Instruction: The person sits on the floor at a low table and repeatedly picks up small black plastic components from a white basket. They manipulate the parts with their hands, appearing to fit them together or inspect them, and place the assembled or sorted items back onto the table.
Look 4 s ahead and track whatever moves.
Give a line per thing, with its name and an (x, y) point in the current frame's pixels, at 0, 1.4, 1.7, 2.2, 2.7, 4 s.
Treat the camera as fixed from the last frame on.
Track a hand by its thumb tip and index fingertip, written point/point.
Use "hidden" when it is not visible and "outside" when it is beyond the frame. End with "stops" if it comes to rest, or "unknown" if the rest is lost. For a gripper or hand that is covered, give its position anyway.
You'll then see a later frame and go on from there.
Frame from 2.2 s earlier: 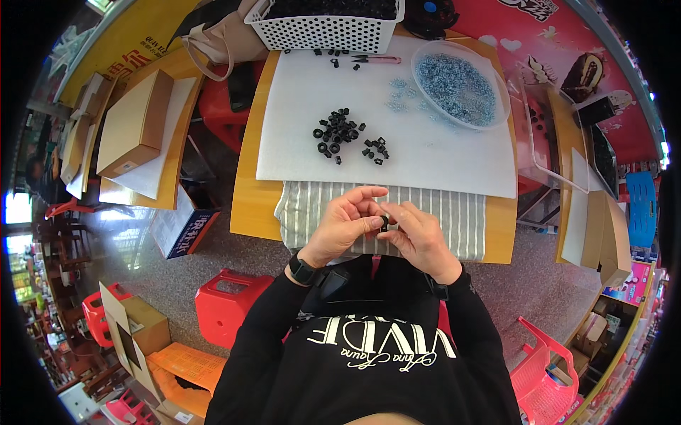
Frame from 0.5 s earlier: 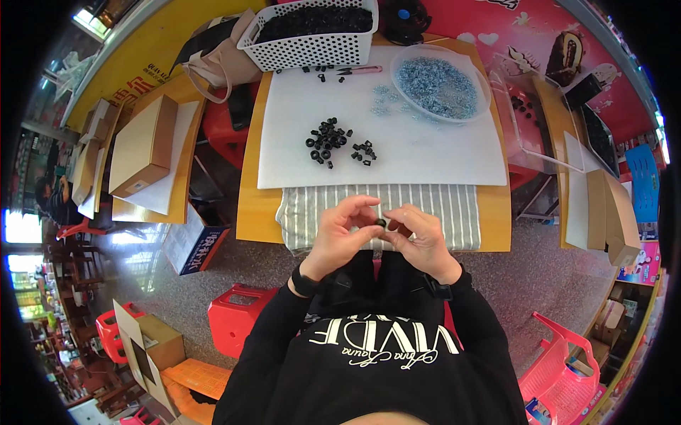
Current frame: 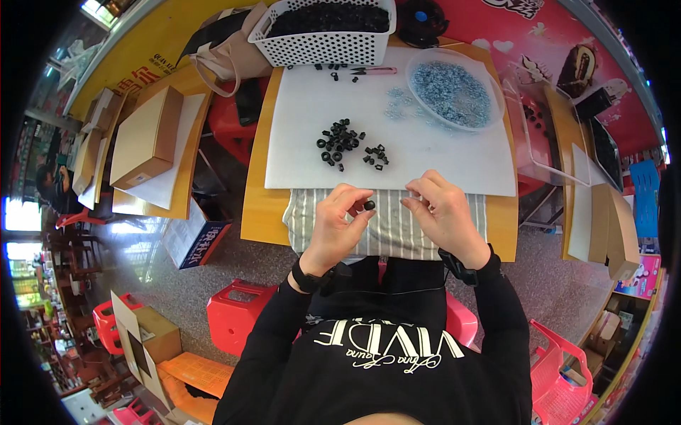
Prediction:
pink thread snips: (375, 71) (370, 79) (372, 100) (375, 153) (378, 232) (388, 215)
black plastic cap: (369, 205) (354, 210) (343, 211) (348, 212) (356, 221) (370, 205)
left hand: (370, 214)/(373, 193) (359, 218)/(355, 203) (349, 219)/(348, 206) (353, 221)/(352, 206) (359, 228)/(360, 215) (372, 214)/(374, 196)
right hand: (407, 203)/(412, 192) (379, 84)/(379, 80) (371, 77)/(371, 73) (377, 177)/(370, 180) (377, 232)/(366, 246) (382, 220)/(379, 220)

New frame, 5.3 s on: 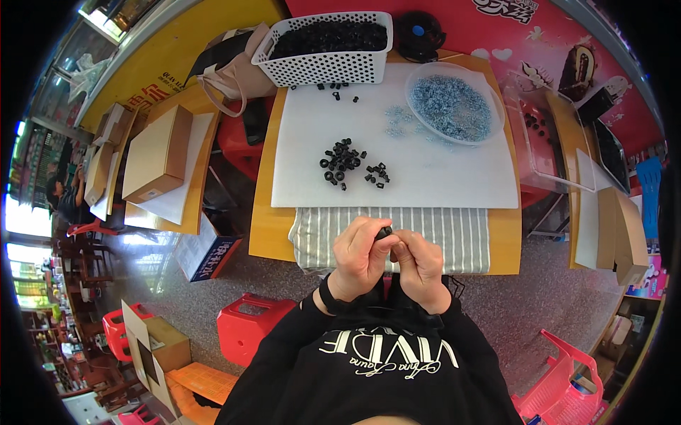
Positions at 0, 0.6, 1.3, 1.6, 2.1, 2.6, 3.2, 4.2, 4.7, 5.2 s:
pink thread snips: hidden hidden (386, 233) (383, 235) (387, 236) (390, 242) (394, 227) (395, 222) (391, 227) (392, 220)
black plastic cap: (384, 232) (377, 231) (373, 229) (372, 230) (376, 233) (381, 241) (379, 225) (383, 217) (380, 225) (381, 218)
left hand: (396, 237)/(387, 222) (389, 235)/(379, 223) (385, 236)/(376, 224) (382, 235)/(376, 225) (388, 241)/(378, 228) (379, 247)/(384, 232) (382, 230)/(387, 214) (380, 223)/(387, 206) (378, 229)/(385, 215) (385, 226)/(386, 209)
right hand: (393, 243)/(390, 238) (385, 243)/(379, 238) (386, 241)/(386, 238) (381, 242)/(378, 237) (389, 242)/(395, 245) (394, 249)/(409, 250) (396, 236)/(408, 238) (393, 231)/(393, 225) (392, 236)/(399, 235) (395, 228)/(396, 223)

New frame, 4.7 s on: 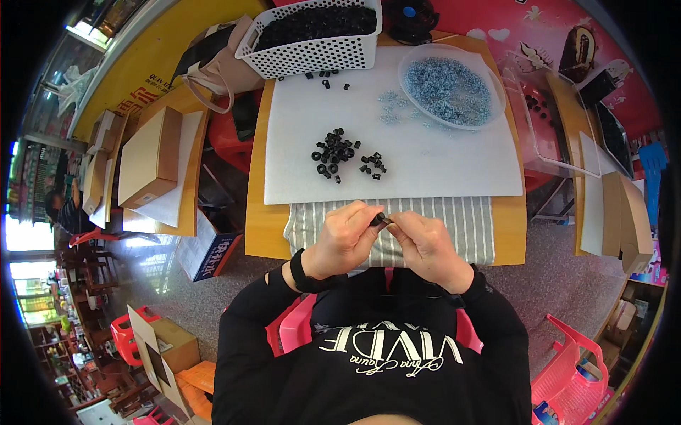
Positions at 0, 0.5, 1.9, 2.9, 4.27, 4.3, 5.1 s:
pink thread snips: (389, 221) (390, 214) (382, 226) (414, 216) (438, 218) stops
left hand: (376, 223)/(382, 208) (383, 219)/(383, 202) (370, 230)/(376, 215) (379, 220)/(381, 209) (362, 251)/(364, 243) (361, 251)/(364, 244) (379, 256)/(374, 251)
right hand: (391, 230)/(398, 229) (394, 221)/(394, 216) (395, 234)/(398, 231) (411, 226)/(419, 220) (371, 238)/(373, 230) (372, 238)/(373, 229) (391, 239)/(389, 231)

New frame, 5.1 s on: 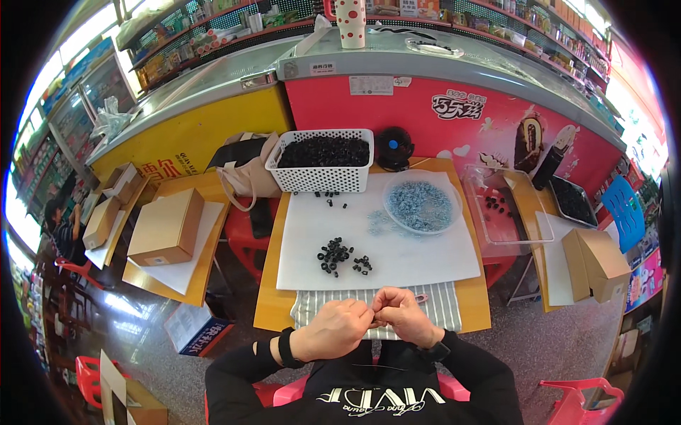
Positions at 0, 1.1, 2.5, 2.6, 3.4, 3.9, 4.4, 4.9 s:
black plastic cap: hidden hidden hidden hidden hidden hidden (359, 298) (338, 320)
left hand: (368, 324)/(364, 320) (342, 293)/(336, 293) (356, 316)/(359, 320) (355, 317)/(358, 320) (350, 307)/(353, 306) (322, 305)/(326, 301) (348, 307)/(353, 298) (334, 321)/(340, 312)
right hand: (376, 314)/(374, 308) (430, 140)/(430, 148) (363, 273)/(366, 268) (361, 275)/(366, 272) (369, 284)/(368, 279) (345, 271)/(338, 267) (362, 305)/(358, 295) (360, 318)/(357, 308)

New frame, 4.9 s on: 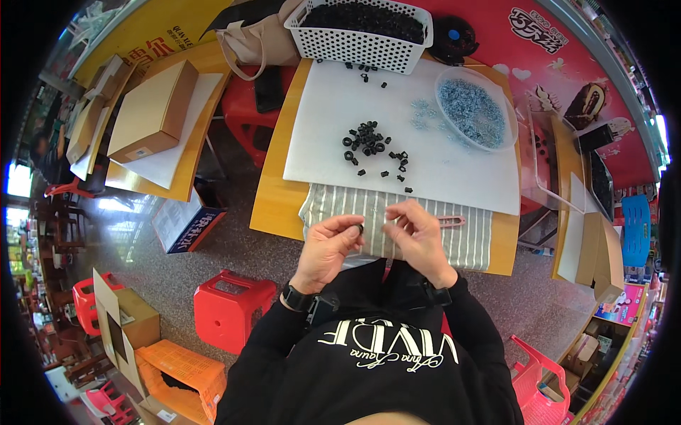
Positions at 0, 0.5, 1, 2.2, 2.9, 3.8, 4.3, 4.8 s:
black plastic cap: (359, 228) (359, 225) (371, 230) (382, 234) (381, 223) (386, 225) stops
small black plastic insert: (409, 189) (409, 189) (409, 189) (409, 189) (409, 189) (398, 221) (393, 222) (389, 224)
left hand: (353, 229)/(362, 217) (351, 226)/(359, 214) (365, 234)/(372, 221) (373, 233)/(384, 223) (372, 225)/(383, 211) (377, 226)/(386, 213) stops
right hand: (385, 230)/(385, 217) (379, 218)/(383, 215) (379, 234)/(381, 232) (393, 237)/(392, 236) (419, 204)/(421, 198) (403, 229)/(401, 221) (399, 232)/(398, 223) (398, 232)/(396, 226)

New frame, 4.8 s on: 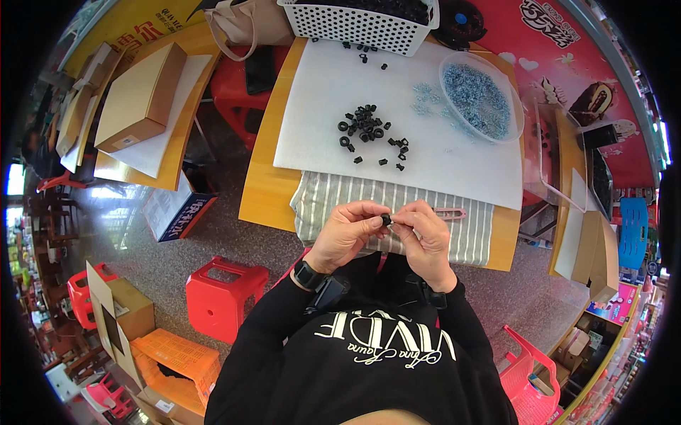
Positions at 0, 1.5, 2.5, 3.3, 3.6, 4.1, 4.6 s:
right hand: (396, 224)/(395, 218) (394, 228)/(395, 223) (392, 232)/(395, 227) (387, 233)/(391, 217) (384, 232)/(389, 220) (378, 228)/(387, 219) (375, 226)/(383, 218)

